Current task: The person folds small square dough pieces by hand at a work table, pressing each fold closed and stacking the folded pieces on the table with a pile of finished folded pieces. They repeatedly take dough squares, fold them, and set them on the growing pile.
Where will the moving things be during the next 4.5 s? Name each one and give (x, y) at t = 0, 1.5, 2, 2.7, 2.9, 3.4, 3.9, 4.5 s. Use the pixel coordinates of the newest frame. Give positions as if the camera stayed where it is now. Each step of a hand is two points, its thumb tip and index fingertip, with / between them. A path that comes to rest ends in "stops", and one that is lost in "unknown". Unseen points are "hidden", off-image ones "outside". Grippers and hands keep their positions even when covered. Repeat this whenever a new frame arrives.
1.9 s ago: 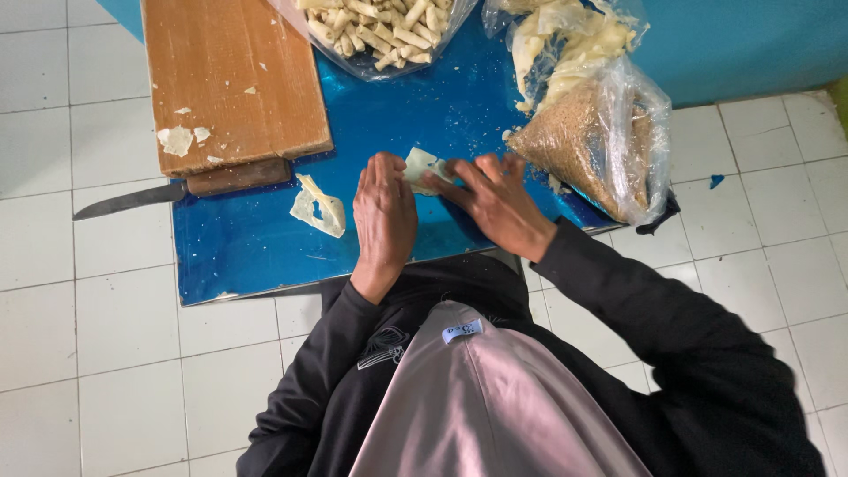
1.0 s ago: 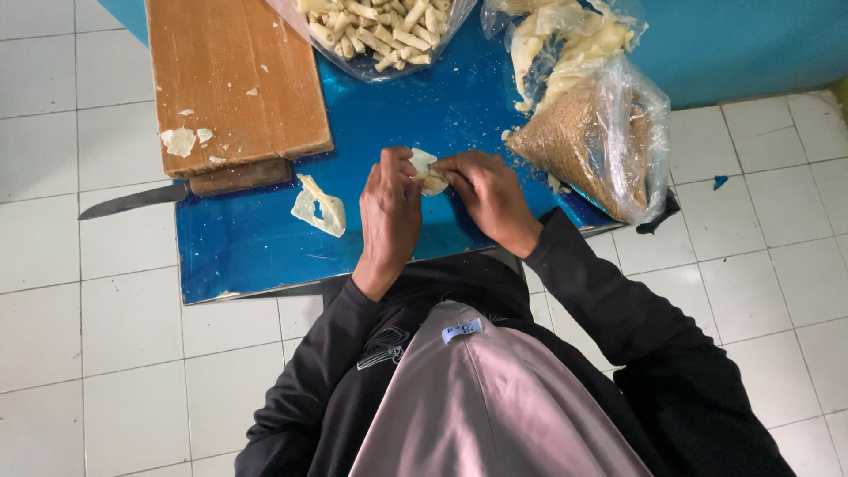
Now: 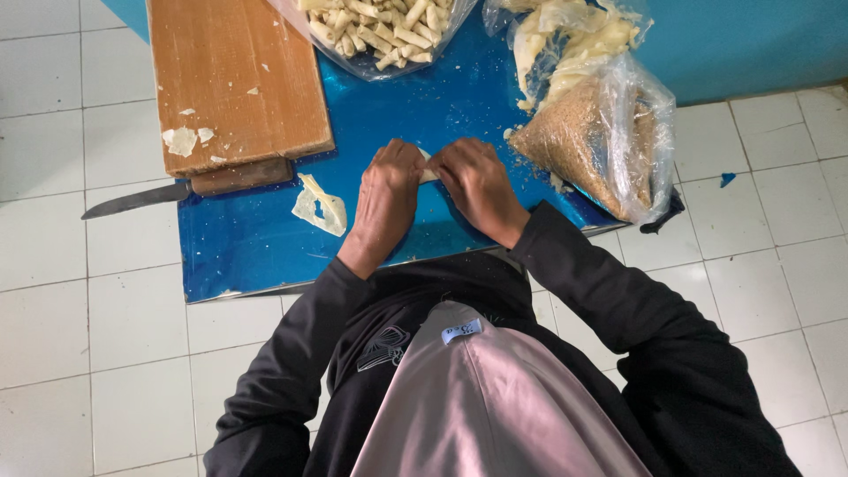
left hand: (420, 166)/(417, 166) (418, 176)/(417, 156) (415, 172)/(411, 150) (418, 166)/(413, 153) (419, 166)/(414, 153) (419, 171)/(413, 158) (414, 174)/(406, 162) (410, 175)/(404, 160)
right hand: (435, 170)/(434, 167) (430, 167)/(429, 158) (429, 164)/(425, 152) (570, 58)/(547, 65) (572, 59)/(555, 51) (578, 48)/(568, 48) (477, 160)/(432, 159) (415, 178)/(413, 163)

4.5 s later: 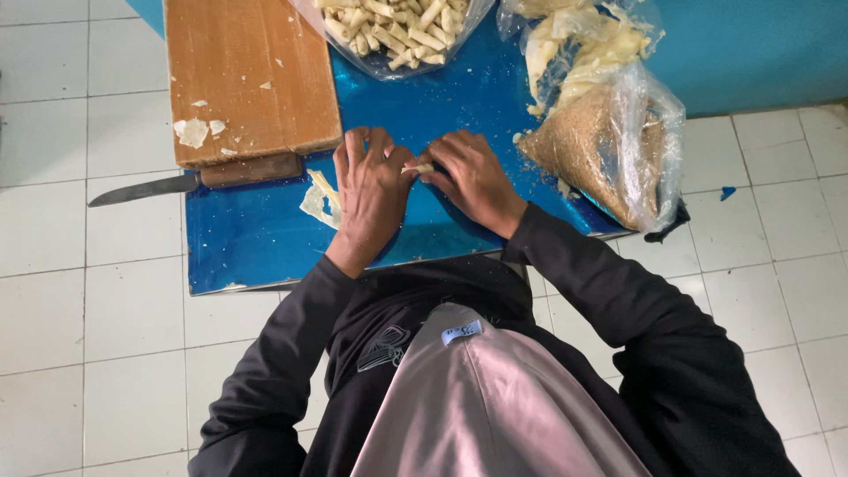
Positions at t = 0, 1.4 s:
small dough wrapper: (419, 168) (442, 110)
left hand: (416, 175)/(412, 160) (368, 189)/(358, 162)
right hand: (422, 179)/(420, 164) (443, 113)/(452, 111)

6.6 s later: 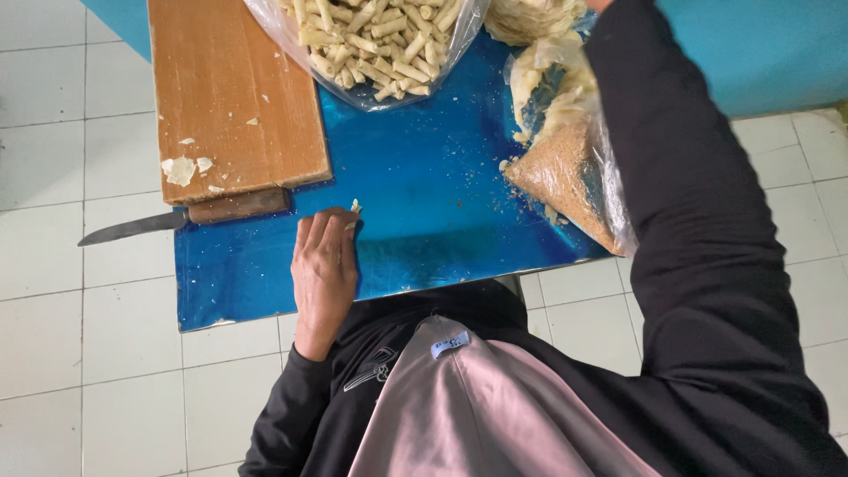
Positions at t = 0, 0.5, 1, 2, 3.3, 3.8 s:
stack of dough sheets: hidden hidden (489, 72) (379, 208) (306, 232) (316, 233)
left hand: (347, 229)/(354, 218) (348, 229)/(356, 216) (371, 227)/(361, 201) (347, 198)/(382, 178) (399, 211)/(378, 194) (408, 208)/(398, 184)

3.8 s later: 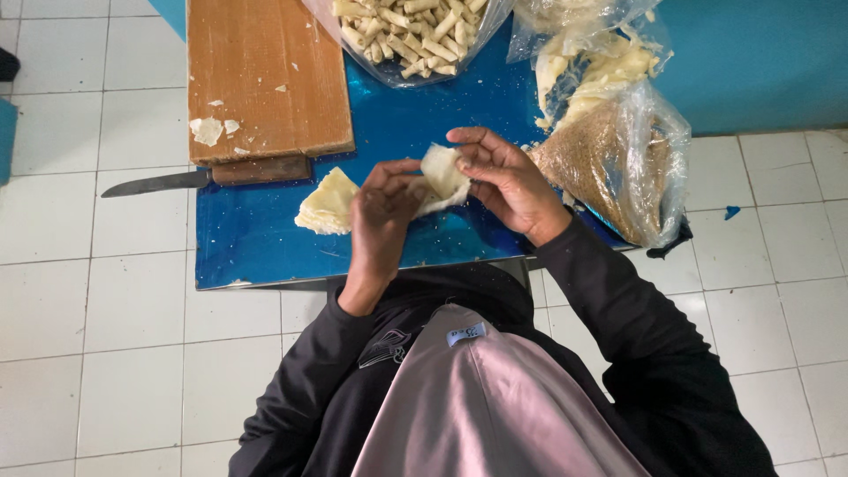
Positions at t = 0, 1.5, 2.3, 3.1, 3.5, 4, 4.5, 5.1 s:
square dough wrapper: (441, 180) (458, 236) (446, 186) stops
left hand: (425, 189)/(416, 165) (464, 238)/(437, 184) (428, 198)/(430, 158) (426, 216)/(438, 191) (422, 229)/(439, 197) stops
right hand: (464, 166)/(454, 138) (472, 225)/(463, 187) (467, 185)/(459, 149) (608, 63)/(615, 54) (540, 124)/(497, 129) (483, 173)/(447, 159) (487, 158)/(441, 146) (476, 166)/(435, 158)

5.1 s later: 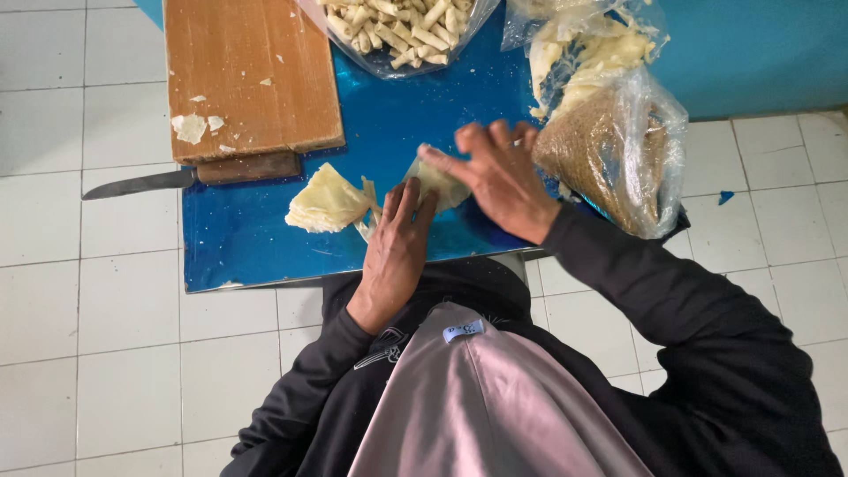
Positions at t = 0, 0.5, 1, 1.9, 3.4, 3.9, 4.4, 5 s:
left hand: (414, 228)/(430, 189) (413, 228)/(432, 188) (411, 228)/(430, 188) (414, 227)/(432, 187) (410, 218)/(426, 189) (410, 205)/(401, 172) (420, 198)/(411, 163) (435, 212)/(431, 183)
right hand: (470, 158)/(428, 151) (550, 103)/(509, 93) (549, 129)/(543, 131) (651, 73)/(608, 69) (647, 198)/(641, 192) (643, 171)/(644, 173) (434, 195)/(432, 190) (484, 213)/(458, 197)

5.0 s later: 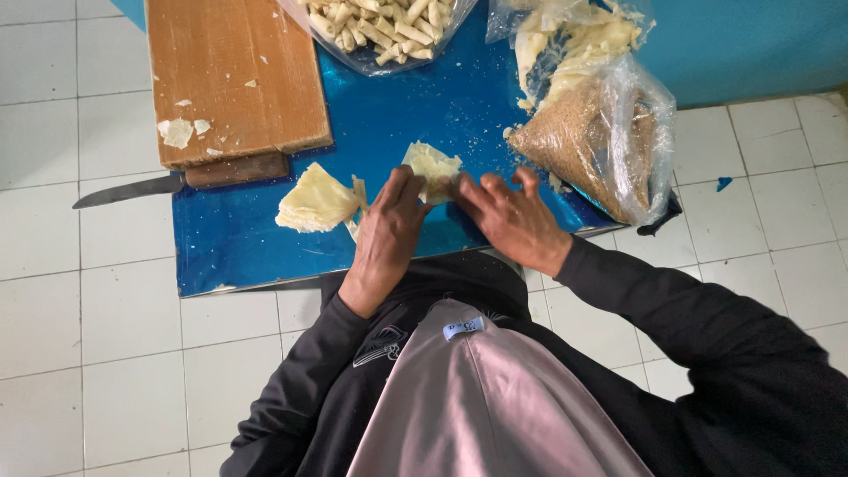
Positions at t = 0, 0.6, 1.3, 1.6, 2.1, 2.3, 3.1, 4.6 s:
left hand: (428, 209)/(423, 180) (418, 200)/(421, 190) (412, 201)/(419, 189) (411, 202)/(417, 191) (427, 210)/(422, 190) (427, 208)/(422, 190) (434, 213)/(422, 191) (413, 176)/(416, 174)
right hand: (477, 208)/(451, 193) (477, 194)/(457, 184) (453, 190)/(453, 176) (478, 203)/(467, 191) (466, 184)/(466, 171) (458, 185)/(464, 177) (443, 179)/(446, 175) (431, 188)/(429, 177)

